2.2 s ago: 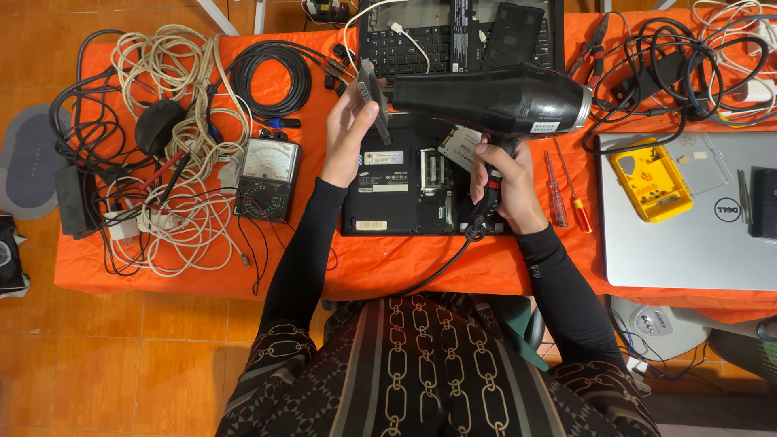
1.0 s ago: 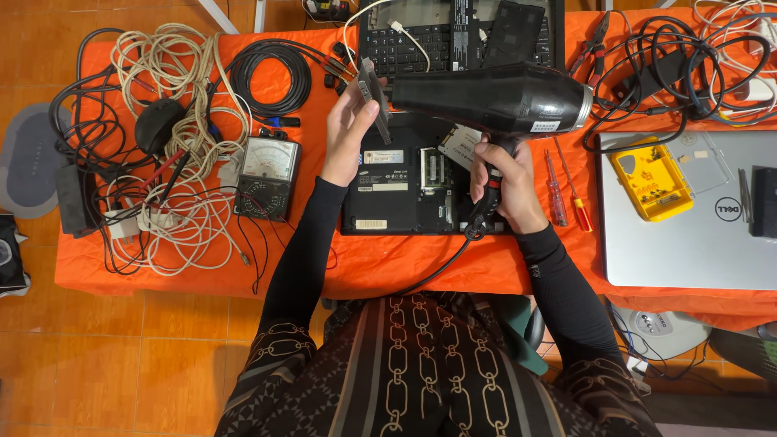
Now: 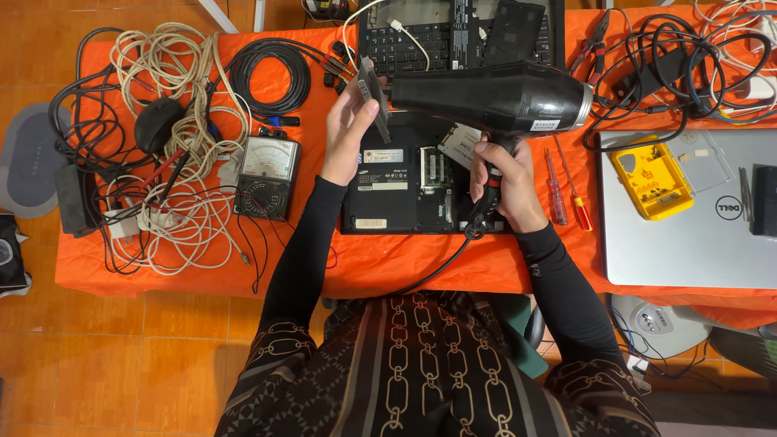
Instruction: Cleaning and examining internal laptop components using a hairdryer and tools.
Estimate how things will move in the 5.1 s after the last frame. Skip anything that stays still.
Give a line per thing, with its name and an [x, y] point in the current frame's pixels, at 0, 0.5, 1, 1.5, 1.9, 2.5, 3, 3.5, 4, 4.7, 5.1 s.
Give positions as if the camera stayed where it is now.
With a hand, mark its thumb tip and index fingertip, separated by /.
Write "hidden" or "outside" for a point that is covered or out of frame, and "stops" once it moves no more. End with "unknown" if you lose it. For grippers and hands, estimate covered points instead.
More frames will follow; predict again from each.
black hair dryer: [510, 98] [510, 99] [510, 99] [511, 98] [510, 99] [510, 100] [515, 97] [516, 96] [501, 91] stops
dark gray drive in metal caddy: [374, 98] [374, 98] [374, 98] [380, 100] [380, 100] [379, 100] [377, 100] [361, 86] [335, 81] [361, 98] [345, 102]
left hand: [374, 104]/[372, 70] [374, 104]/[369, 67] [374, 104]/[369, 67] [380, 108]/[367, 63] [381, 108]/[367, 62] [380, 108]/[366, 61] [361, 95]/[359, 59] [352, 92]/[332, 53] [322, 89]/[319, 61] [334, 84]/[354, 64] [344, 90]/[369, 82]
right hand: [482, 143]/[480, 146] [481, 144]/[480, 146] [481, 144]/[480, 146] [482, 143]/[480, 146] [481, 143]/[479, 146] [482, 143]/[479, 145] [484, 141]/[480, 148] [481, 143]/[477, 151] [473, 138]/[472, 140] [475, 129]/[473, 129] [475, 132]/[472, 132]

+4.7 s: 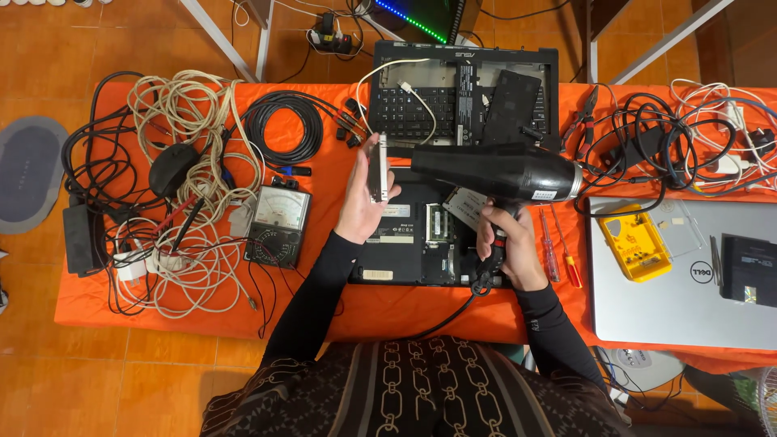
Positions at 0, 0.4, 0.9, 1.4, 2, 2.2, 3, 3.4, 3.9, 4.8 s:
black hair dryer: [510, 172] [510, 174] [507, 175] [507, 173] [507, 172] [507, 173] [590, 213] [648, 257] [652, 258] [644, 265]
dark gray drive in metal caddy: [382, 168] [368, 171] [376, 158] [385, 159] [385, 156] [387, 159] [391, 164] [466, 132] [505, 116] [502, 112]
silver SSD with white label: [465, 208] [465, 208] [465, 208] [465, 208] [465, 208] [465, 208] [465, 208] [465, 208] [465, 208] [478, 197]
left hand: [359, 156]/[377, 135] [369, 163]/[389, 151] [386, 172]/[363, 129] [403, 183]/[372, 132] [403, 179]/[370, 131] [405, 182]/[375, 132] [409, 173]/[384, 138] [458, 134]/[463, 98] [499, 125]/[497, 104] [466, 208]/[467, 186]
right hand: [488, 208]/[486, 207] [488, 209]/[485, 208] [485, 210]/[482, 210] [486, 208]/[483, 208] [485, 208]/[484, 208] [485, 208]/[483, 208] [556, 241]/[555, 236] [608, 280]/[604, 273] [614, 284]/[611, 277] [606, 292]/[603, 284]

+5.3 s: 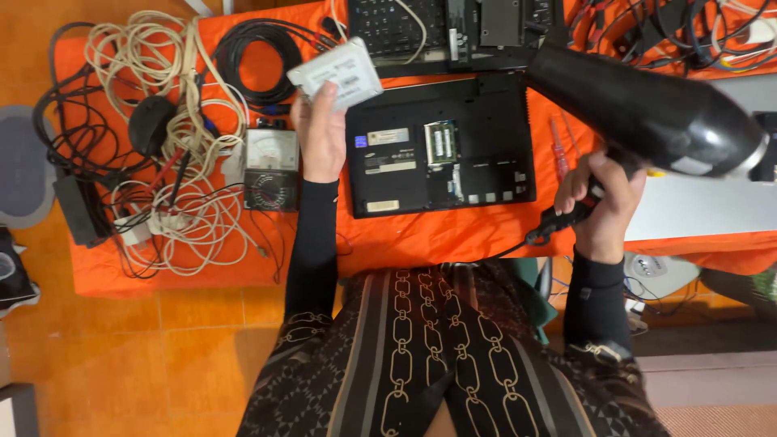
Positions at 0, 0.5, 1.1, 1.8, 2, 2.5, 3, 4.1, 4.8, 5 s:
black hair dryer: [656, 115] [492, 29] [506, 50] [507, 58] [508, 57] [504, 62] [497, 66] [490, 68] stops
silver SSD with white label: [336, 76] [308, 71] [318, 103] [324, 93] [332, 97] [336, 95] [334, 90] [336, 92] stops
left hand: [330, 90]/[328, 72] [303, 93]/[300, 77] [300, 103]/[303, 64] [315, 100]/[319, 64] [326, 105]/[327, 65] [332, 103]/[333, 65] [346, 105]/[330, 65] [343, 105]/[331, 68] [347, 106]/[337, 67] [344, 107]/[339, 68]
right hand: [600, 157]/[598, 151] [467, 93]/[470, 92] [479, 99]/[478, 97] [481, 105]/[479, 103] [483, 104]/[480, 104] [480, 107]/[477, 106] [472, 111]/[472, 108] [468, 114]/[466, 114] stops

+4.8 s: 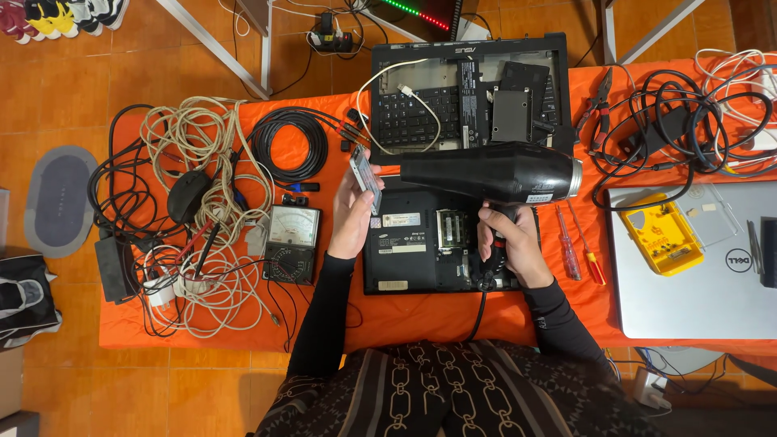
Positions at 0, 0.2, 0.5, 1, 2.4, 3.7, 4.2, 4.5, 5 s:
black hair dryer: [505, 174] [501, 173] [497, 178] [493, 185] stops
right hand: [485, 211]/[484, 209] [481, 212]/[480, 210] [480, 214]/[478, 212] [479, 221]/[478, 218] [474, 224]/[473, 224] [478, 223]/[475, 220] stops

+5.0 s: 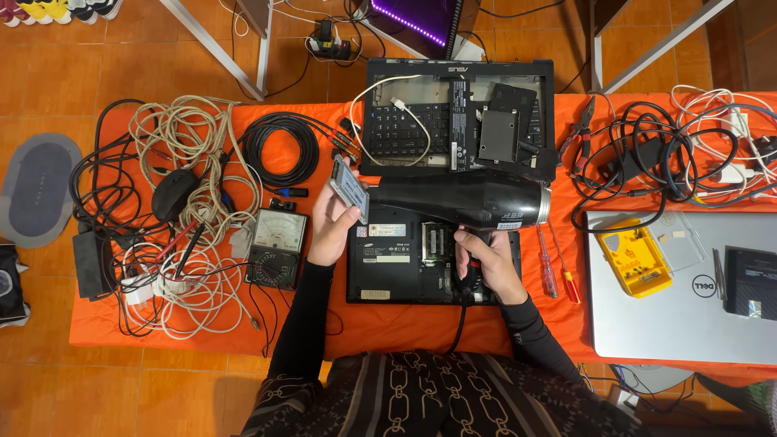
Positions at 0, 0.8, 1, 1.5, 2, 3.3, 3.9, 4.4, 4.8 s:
silver SSD with white label: [350, 189] [351, 187] [350, 187] [352, 185] [352, 185] [337, 174] [339, 170] [331, 187] [341, 180]
left hand: [358, 210]/[347, 164] [361, 209]/[340, 161] [359, 208]/[340, 163] [361, 207]/[345, 161] [360, 205]/[348, 162] [327, 185]/[314, 150] [325, 181]/[329, 154] [344, 187]/[338, 161] [365, 197]/[335, 157]

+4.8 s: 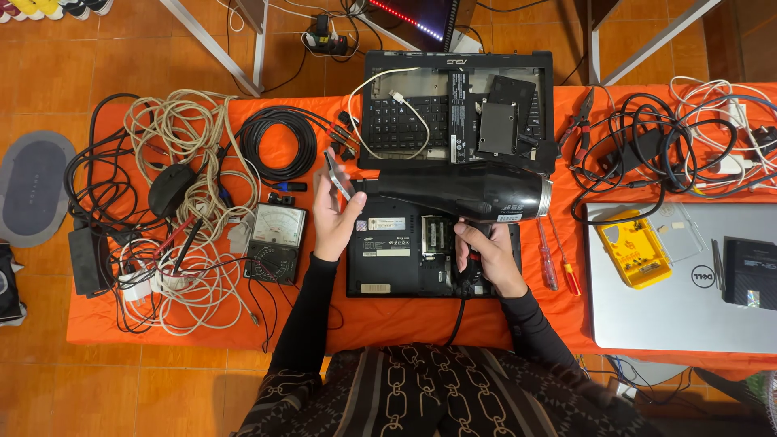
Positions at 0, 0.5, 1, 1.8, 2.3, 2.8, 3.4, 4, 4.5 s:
black hair dryer: [477, 192] [478, 191] [481, 189] [470, 195] [445, 196] [367, 173] [282, 135] [269, 133] [264, 138]
silver SSD with white label: [339, 177] [348, 179] [351, 178] [354, 196] [356, 194] [255, 188] [238, 194] [248, 192] [281, 191]
left hand: [364, 194]/[333, 155] [362, 203]/[345, 161] [335, 190]/[349, 159] [369, 201]/[355, 180] [357, 192]/[347, 152] [229, 206]/[216, 172] [208, 214]/[198, 180] [215, 208]/[212, 171] [244, 197]/[255, 157]
right hand: [460, 226]/[458, 225] [461, 225]/[459, 224] [464, 223]/[463, 220] [459, 225]/[455, 227] [441, 225]/[440, 227] [383, 199]/[388, 215] [300, 150]/[311, 165] [282, 149]/[286, 159] [325, 166]/[326, 160]

